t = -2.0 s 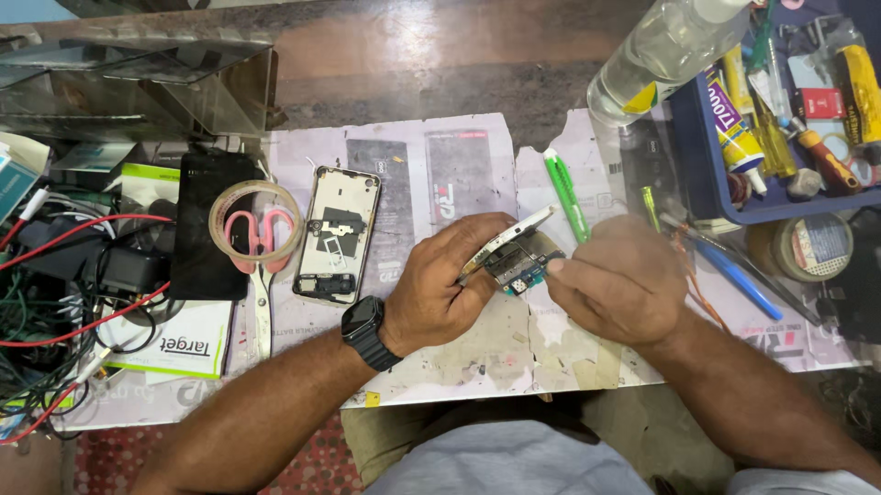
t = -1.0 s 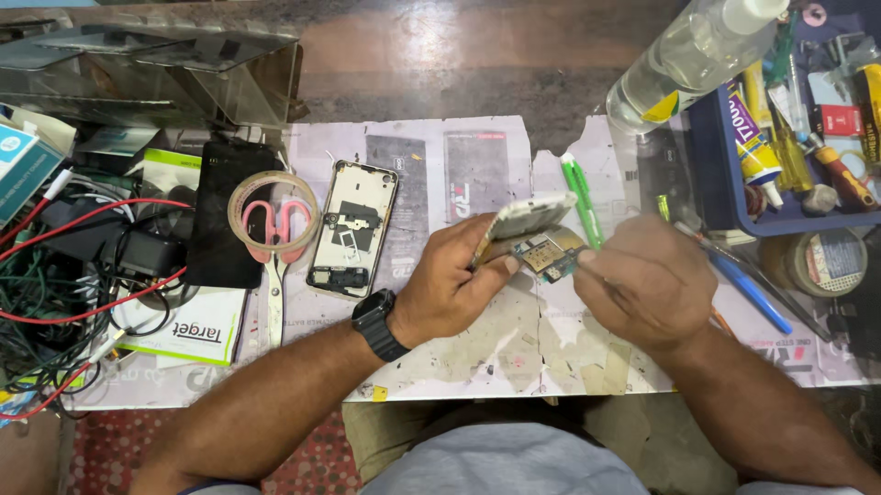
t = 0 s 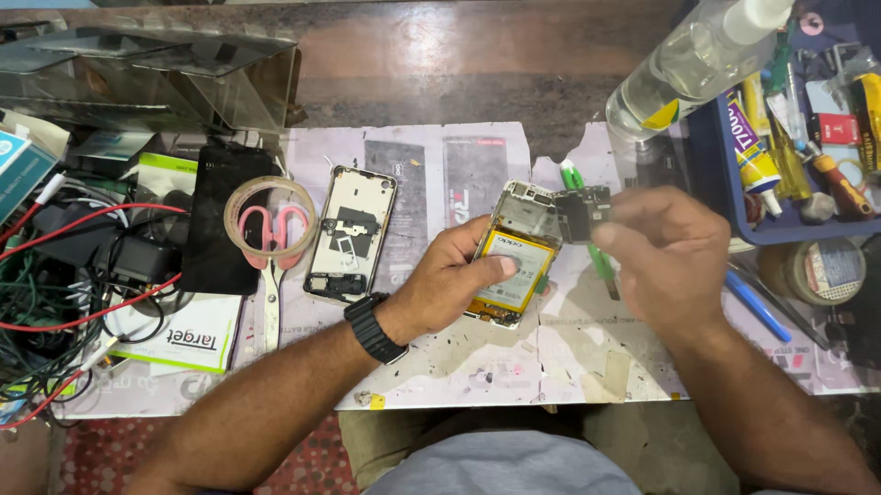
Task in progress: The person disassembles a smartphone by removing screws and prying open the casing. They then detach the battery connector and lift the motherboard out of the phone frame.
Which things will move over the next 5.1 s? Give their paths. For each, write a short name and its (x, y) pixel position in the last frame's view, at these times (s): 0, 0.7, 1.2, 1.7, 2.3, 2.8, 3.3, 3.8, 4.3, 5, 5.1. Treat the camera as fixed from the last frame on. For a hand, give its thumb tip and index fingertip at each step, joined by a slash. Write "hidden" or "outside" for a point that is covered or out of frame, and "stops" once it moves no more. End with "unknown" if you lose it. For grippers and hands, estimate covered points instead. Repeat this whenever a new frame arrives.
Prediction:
phone frame with yellow battery: (516, 254) (520, 257) (514, 257) (509, 258) (509, 258) (497, 259) (496, 258) (496, 258) (498, 259) (487, 271) (486, 270)
phone motherboard: (584, 214) (585, 213) (595, 218) (592, 220) (545, 257) (563, 253) (574, 252) (577, 245) (573, 241) stops
left hand: (509, 267)/(531, 237) (515, 269)/(539, 242) (512, 271)/(536, 252) (510, 268)/(536, 249) (508, 263)/(536, 240) (505, 250)/(531, 240) (506, 253)/(531, 242) (507, 255)/(529, 250) (508, 253)/(526, 257) (485, 253)/(490, 245) (485, 254)/(484, 244)
right hand: (603, 236)/(616, 213) (607, 237)/(614, 215) (620, 237)/(625, 221) (614, 234)/(621, 220) (566, 266)/(571, 265) (587, 251)/(594, 264) (595, 256)/(601, 267) (599, 250)/(606, 261) (598, 244)/(602, 251) (593, 254)/(604, 257) (595, 252)/(603, 255)

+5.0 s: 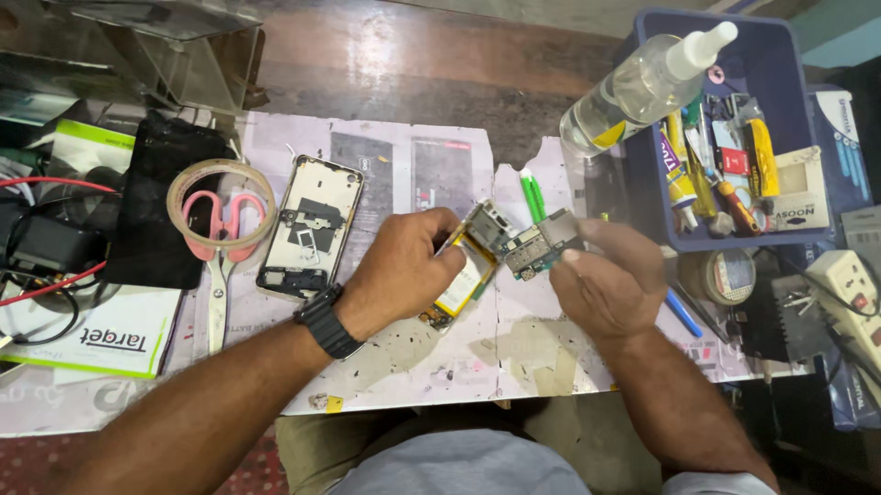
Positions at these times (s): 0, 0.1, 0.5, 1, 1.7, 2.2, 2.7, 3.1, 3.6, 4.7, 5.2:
phone frame with yellow battery: (467, 267) (467, 267) (469, 269) (456, 284) stops
phone motherboard: (541, 243) (540, 244) (533, 250) (522, 246) (503, 248) (504, 256) (504, 257) (500, 256) (499, 260) (550, 209) (541, 204)
left hand: (456, 249)/(460, 241) (456, 250)/(454, 240) (456, 255)/(436, 240) (477, 229)/(485, 219) (475, 264)/(486, 234) (477, 267)/(489, 240) (479, 266)/(491, 239) (474, 267)/(488, 239) (475, 270)/(489, 243) (454, 221)/(438, 182) (480, 277)/(444, 206)
right hand: (560, 252)/(575, 255) (561, 250)/(573, 253) (555, 254)/(572, 255) (542, 249)/(557, 248) (525, 256)/(540, 230) (531, 248)/(538, 238) (531, 255)/(543, 239) (527, 254)/(538, 244) (528, 257)/(528, 244) (559, 222)/(572, 210) (557, 221)/(568, 210)

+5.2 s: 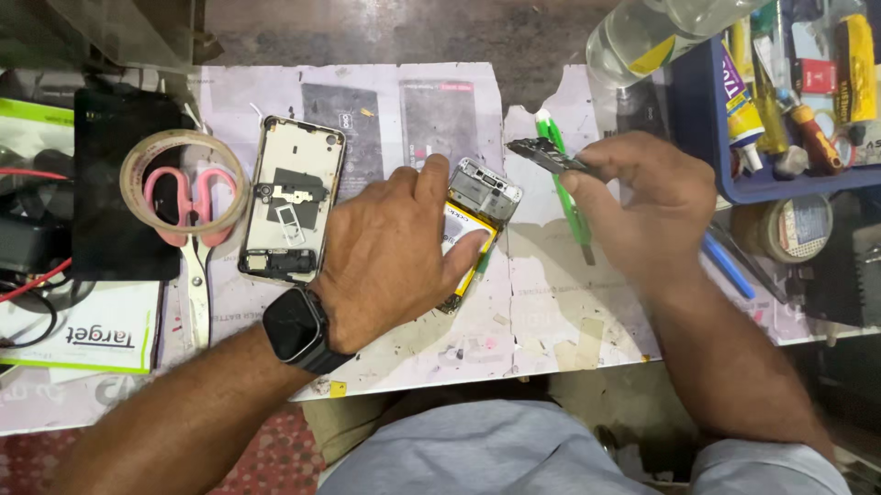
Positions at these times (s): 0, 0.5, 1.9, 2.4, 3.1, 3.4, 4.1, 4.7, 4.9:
phone motherboard: (553, 157) (548, 155) (508, 197) (510, 193) (512, 194) (511, 192) (510, 190) (500, 181) (498, 176)
left hand: (480, 248)/(435, 166) (462, 244)/(441, 172) (472, 209)/(481, 174) (471, 206)/(476, 172) (469, 207)/(477, 179) (468, 205)/(477, 175) (463, 203)/(472, 176) (475, 204)/(475, 167) (478, 204)/(479, 170)
right hand: (573, 177)/(587, 164) (571, 179)/(583, 156) (544, 212)/(532, 189) (548, 222)/(536, 179) (551, 217)/(537, 180) (553, 211)/(538, 177) (551, 218)/(540, 184) (531, 199)/(547, 179) (526, 196)/(539, 183)

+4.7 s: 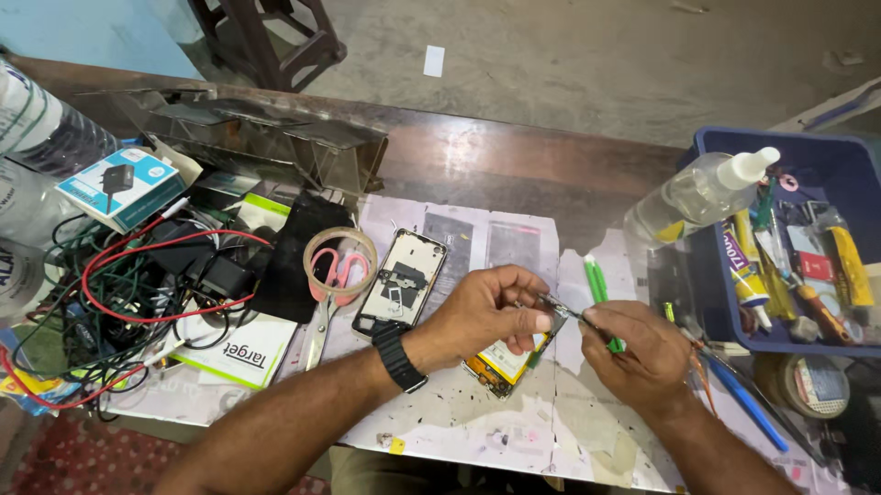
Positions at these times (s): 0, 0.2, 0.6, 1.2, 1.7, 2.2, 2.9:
left hand: (545, 322)/(547, 298) (547, 322)/(550, 301) (546, 333)/(557, 299) stops
right hand: (587, 326)/(598, 311) (584, 323)/(592, 312) (589, 329)/(588, 326) (585, 335)/(591, 316) (576, 340)/(598, 310) (574, 340)/(609, 300) (571, 341)/(595, 309)

